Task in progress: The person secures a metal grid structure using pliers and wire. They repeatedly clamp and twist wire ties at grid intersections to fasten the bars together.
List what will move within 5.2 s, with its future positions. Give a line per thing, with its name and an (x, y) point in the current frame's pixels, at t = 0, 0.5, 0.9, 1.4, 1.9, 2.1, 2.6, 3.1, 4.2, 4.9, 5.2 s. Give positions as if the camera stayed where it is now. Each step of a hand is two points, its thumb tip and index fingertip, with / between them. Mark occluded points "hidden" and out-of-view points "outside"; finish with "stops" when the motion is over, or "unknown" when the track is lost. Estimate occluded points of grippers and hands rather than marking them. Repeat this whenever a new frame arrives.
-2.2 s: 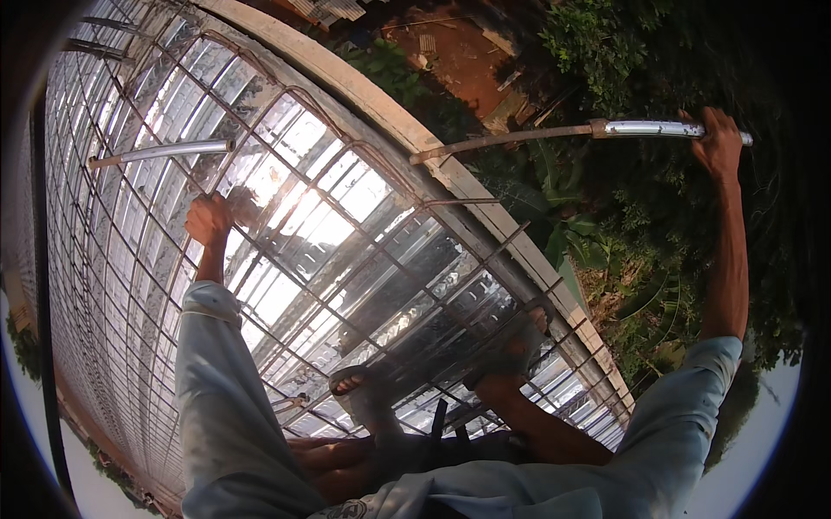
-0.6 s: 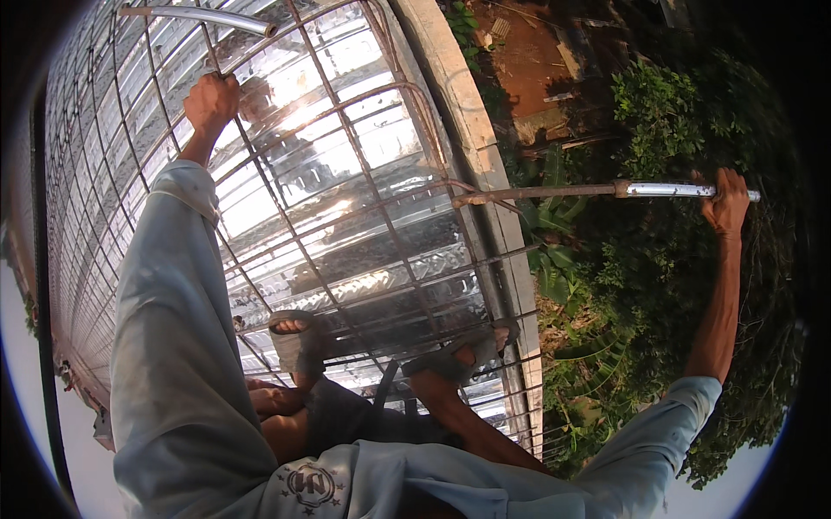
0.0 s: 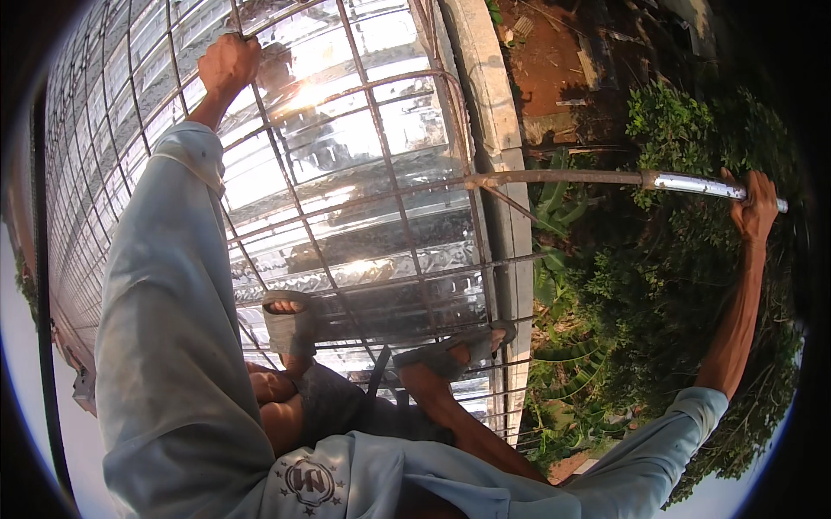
rusty rebar bender with silver pipe handle: (639, 179) (634, 173) (618, 119) (613, 113) (618, 132) (616, 132) (618, 141) (610, 160) (628, 175) (627, 141) (621, 129)
left hand: (251, 43)/(237, 54) (249, 43)/(236, 53) (251, 40)/(237, 51) (251, 44)/(239, 53) (253, 43)/(241, 53) (252, 44)/(239, 54) (249, 41)/(236, 54) (239, 46)/(225, 60) (266, 46)/(254, 52) (292, 147)/(273, 134) (310, 174)/(286, 177)
right hand: (737, 174)/(750, 187) (733, 154)/(737, 137) (698, 68)/(685, 34) (686, 57)/(672, 27) (681, 91)/(680, 64) (684, 96)/(686, 75) (692, 122)/(695, 100) (692, 155)/(697, 145) (712, 168)/(711, 147) (711, 143)/(712, 131) (697, 125)/(700, 106)

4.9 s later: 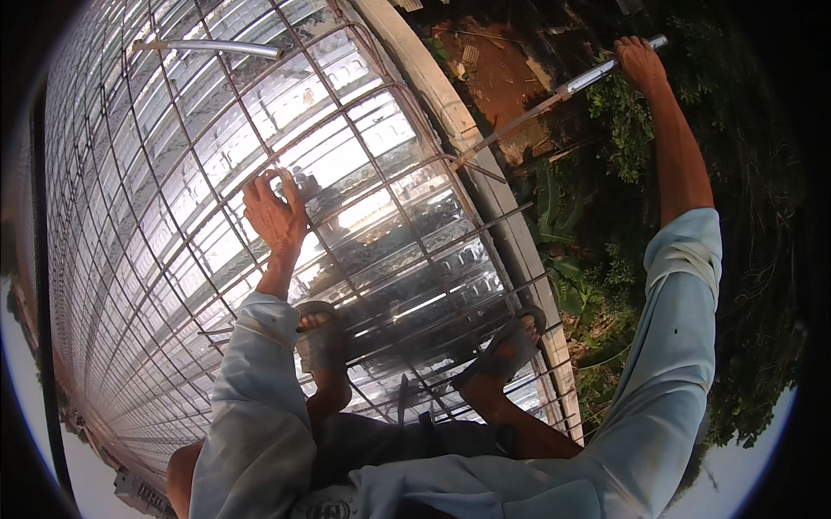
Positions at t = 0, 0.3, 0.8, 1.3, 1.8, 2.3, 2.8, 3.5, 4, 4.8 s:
rusty rebar bender with silver pipe handle: (561, 95) (553, 88) (547, 96) (556, 101) (557, 108) (584, 145) (598, 215) (600, 185) (596, 145) (551, 69)
left hand: (290, 176)/(272, 171) (309, 197)/(289, 206) (291, 194)/(288, 211) (289, 192)/(285, 208) (287, 191)/(282, 208) (260, 165)/(255, 182) (307, 191)/(302, 202) (311, 194)/(300, 199) (304, 198)/(293, 204) (302, 206)/(293, 211)
right hand: (625, 57)/(622, 47) (608, 50)/(602, 33) (604, 64)/(597, 47) (610, 73)/(610, 62) (625, 90)/(621, 71) (603, 222)/(612, 225) (624, 299)/(641, 308) (661, 256)/(681, 259) (681, 161)/(688, 153) (602, 13)/outside

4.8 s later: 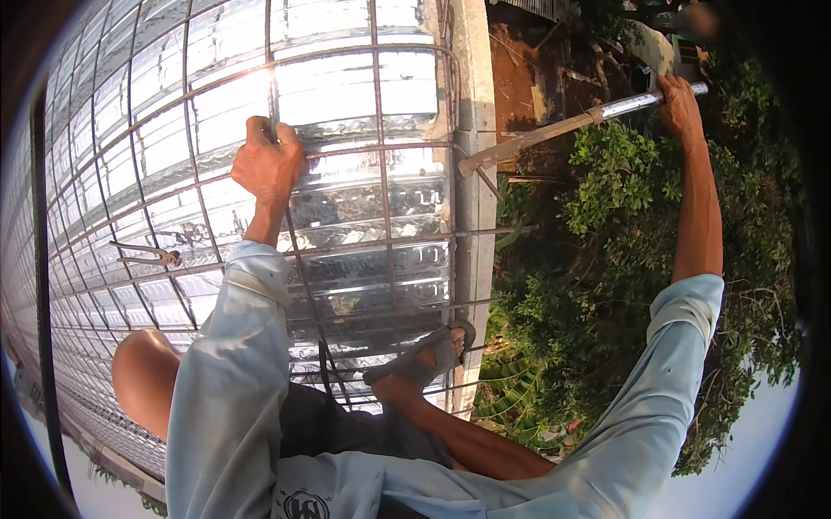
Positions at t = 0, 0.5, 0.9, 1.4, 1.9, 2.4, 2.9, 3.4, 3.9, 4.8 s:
rusty rebar bender with silver pipe handle: (588, 117) (566, 92) (576, 131) (578, 137) (579, 147) (574, 157) (578, 156) (566, 144) (572, 149) (575, 151)
left hand: (280, 126)/(267, 127) (275, 127)/(261, 127) (282, 125)/(267, 128) (273, 115)/(257, 112) (276, 110)/(259, 109) (273, 112)/(259, 110) (276, 116)/(262, 112) (269, 112)/(256, 110) (277, 116)/(264, 112) (277, 120)/(264, 115)
right hand: (667, 104)/(658, 76) (628, 52)/(615, 32) (627, 109)/(624, 98) (633, 133)/(635, 122) (646, 157)/(649, 142) (643, 176)/(648, 168) (637, 169)/(644, 155) (627, 156)/(634, 144) (637, 161)/(637, 142) (640, 157)/(641, 145)

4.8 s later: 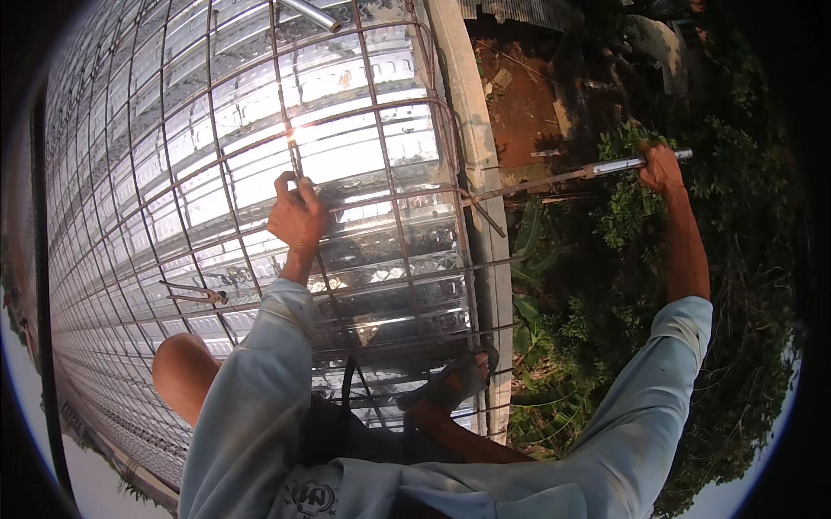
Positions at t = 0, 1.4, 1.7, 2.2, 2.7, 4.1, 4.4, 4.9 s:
rusty rebar bender with silver pipe handle: (583, 173) hidden hidden (559, 436) (511, 344) (557, 291) (556, 285) (547, 286)
left hand: (304, 180)/(291, 176) (344, 173)/(331, 167) (340, 182)/(328, 173) (340, 195)/(328, 178) (525, 372)/(512, 379) (563, 313)/(550, 297) (562, 303)/(557, 294) (563, 304)/(552, 298)

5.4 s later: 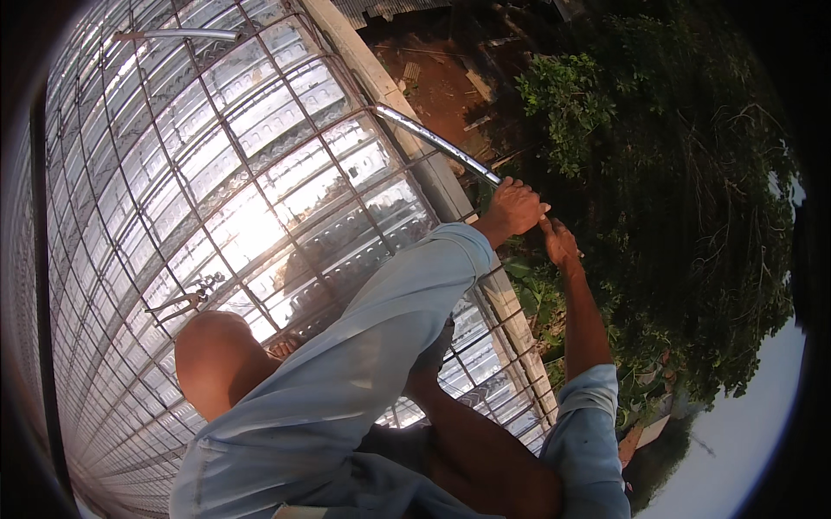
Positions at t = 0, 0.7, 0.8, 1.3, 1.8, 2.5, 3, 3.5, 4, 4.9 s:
rusty rebar bender with silver pipe handle: (488, 175) (478, 184) (482, 189) (463, 213) (464, 215) (426, 245) (443, 233) (525, 328) (602, 296) (565, 225)
left hand: (548, 209)/(531, 204) (523, 238)/(513, 225) (520, 245)/(511, 231) (489, 281)/(484, 263) (486, 284)/(482, 263) (436, 319)/(435, 296) (445, 281)/(452, 268) (536, 361)/(537, 345) (605, 317)/(582, 302) (532, 256)/(523, 250)
right hand: (545, 214)/(548, 222) (540, 245)/(548, 253) (544, 254)/(552, 259) (511, 291)/(515, 308) (509, 293)/(516, 299) (452, 339)/(457, 353) (458, 320)/(472, 327) (569, 405)/(580, 404) (641, 367)/(686, 342) (574, 291)/(597, 296)

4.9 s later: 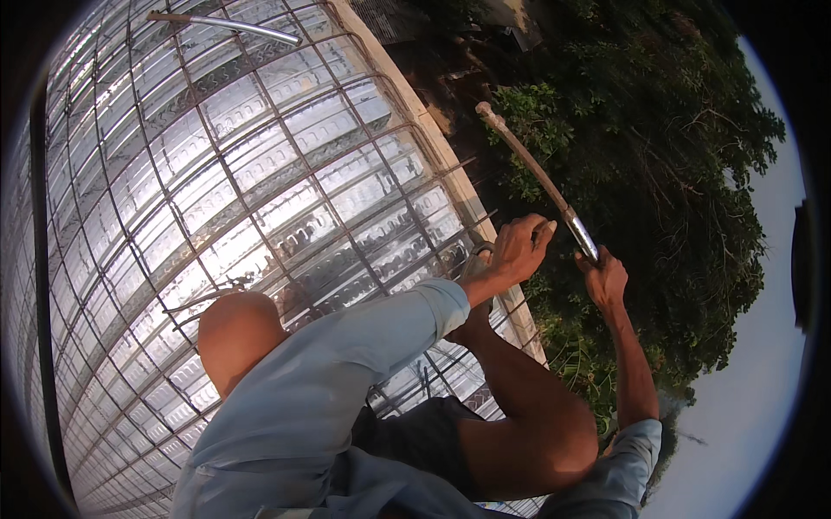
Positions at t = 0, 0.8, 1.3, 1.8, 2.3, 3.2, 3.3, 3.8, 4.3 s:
rusty rebar bender with silver pipe handle: (565, 210) (510, 170) (500, 158) (501, 129) (493, 123) (495, 143) (493, 144) (495, 153) (497, 162)
left hand: (553, 227)/(543, 226) (349, 156)/(333, 163) (346, 156)/(329, 163) (345, 159)/(329, 167) (342, 160)/(326, 165) (345, 158)/(326, 163) stops
right hand: (578, 256)/(594, 260) (545, 201)/(552, 194) (533, 165)/(539, 157) (531, 131)/(534, 125) (523, 120)/(521, 112) (527, 143)/(526, 138) (528, 146)/(527, 143) (531, 165)/(532, 156) (529, 178)/(532, 169)

